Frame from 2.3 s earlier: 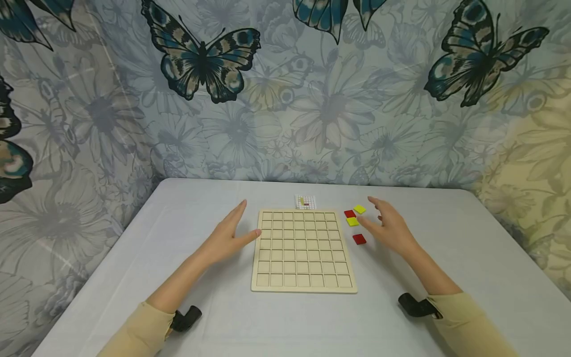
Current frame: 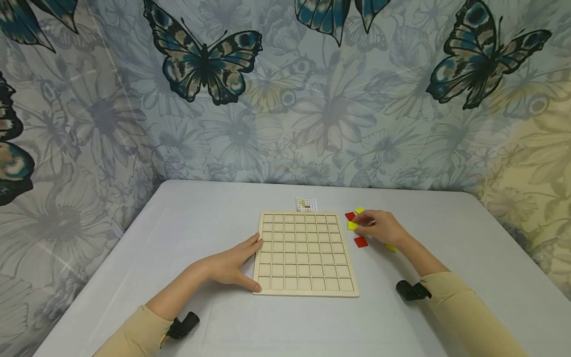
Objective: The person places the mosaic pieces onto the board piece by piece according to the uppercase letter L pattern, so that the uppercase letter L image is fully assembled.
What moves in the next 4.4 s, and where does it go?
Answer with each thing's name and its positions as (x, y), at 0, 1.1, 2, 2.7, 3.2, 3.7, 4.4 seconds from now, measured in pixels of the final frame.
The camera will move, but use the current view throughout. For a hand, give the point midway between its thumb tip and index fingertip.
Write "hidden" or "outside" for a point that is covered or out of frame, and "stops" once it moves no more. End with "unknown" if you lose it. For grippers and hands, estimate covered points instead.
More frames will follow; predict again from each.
yellow square mosaic tile: (352, 226) (329, 214) (299, 218) (290, 224) stops
right hand: (363, 227) (339, 216) (308, 219) (299, 225) stops

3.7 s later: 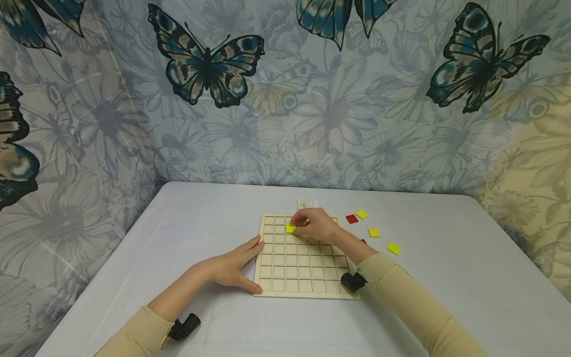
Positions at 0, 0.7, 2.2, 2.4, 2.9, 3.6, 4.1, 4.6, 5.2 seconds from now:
right hand: (300, 229) (300, 230) (324, 212) (332, 208) (355, 202) (372, 209) (372, 213) stops

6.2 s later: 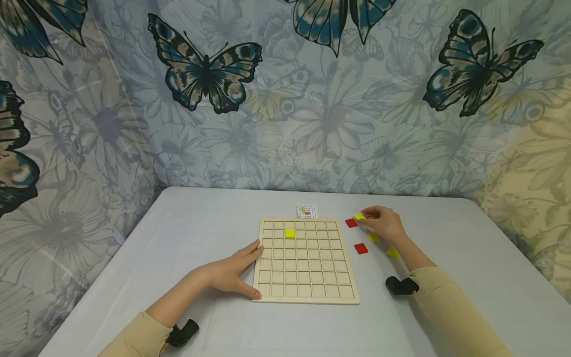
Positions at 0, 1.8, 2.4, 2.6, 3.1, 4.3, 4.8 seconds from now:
yellow square mosaic tile: (360, 216) (308, 233) (295, 241) (293, 243) stops
right hand: (370, 218) (316, 234) (303, 244) (302, 245) (300, 245) (299, 244) (311, 235)

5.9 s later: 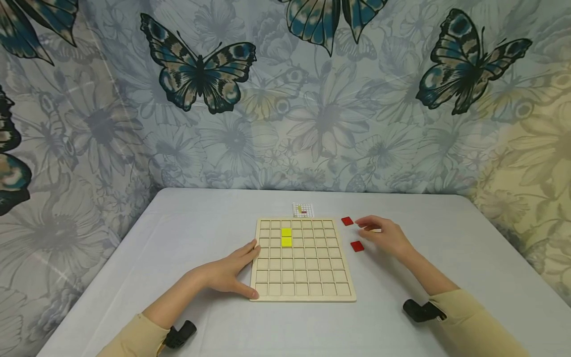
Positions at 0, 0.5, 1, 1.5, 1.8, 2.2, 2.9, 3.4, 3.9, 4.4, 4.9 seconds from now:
yellow square mosaic tile: (369, 234) (369, 234) (367, 235) (367, 234) (367, 235) (366, 234) (351, 232) (334, 234) (314, 241) (295, 249) (291, 251)
right hand: (366, 228) (376, 233) (376, 236) (376, 236) (377, 235) (376, 235) (361, 233) (343, 236) (323, 242) (303, 252) (300, 254)

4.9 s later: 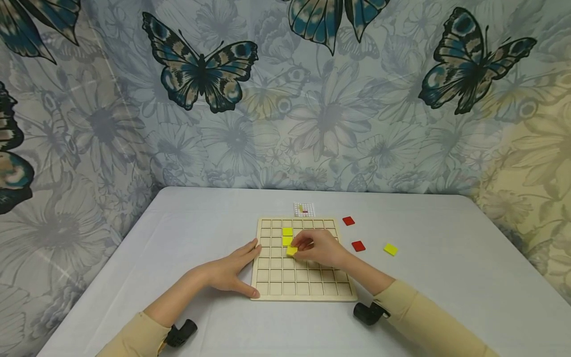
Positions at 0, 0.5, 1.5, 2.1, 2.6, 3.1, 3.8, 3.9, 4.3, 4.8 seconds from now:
right hand: (301, 254) (299, 254) (297, 254) (316, 246) (351, 240) (381, 240) (397, 246) stops

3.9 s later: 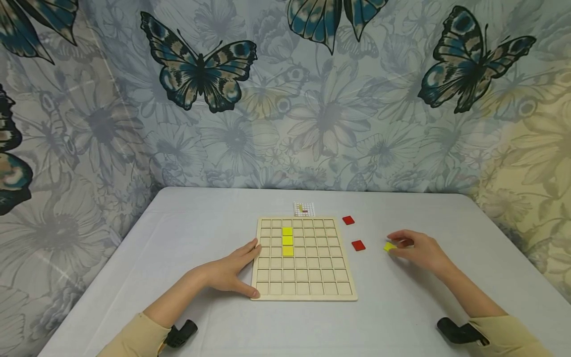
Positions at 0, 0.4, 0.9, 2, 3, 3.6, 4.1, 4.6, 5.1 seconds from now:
yellow square mosaic tile: (390, 247) (390, 247) (390, 247) (376, 246) (341, 248) (321, 253) (305, 257) (295, 262) (291, 262)
right hand: (397, 246) (397, 249) (398, 249) (382, 245) (350, 247) (328, 253) (313, 258) (302, 264) (297, 265)

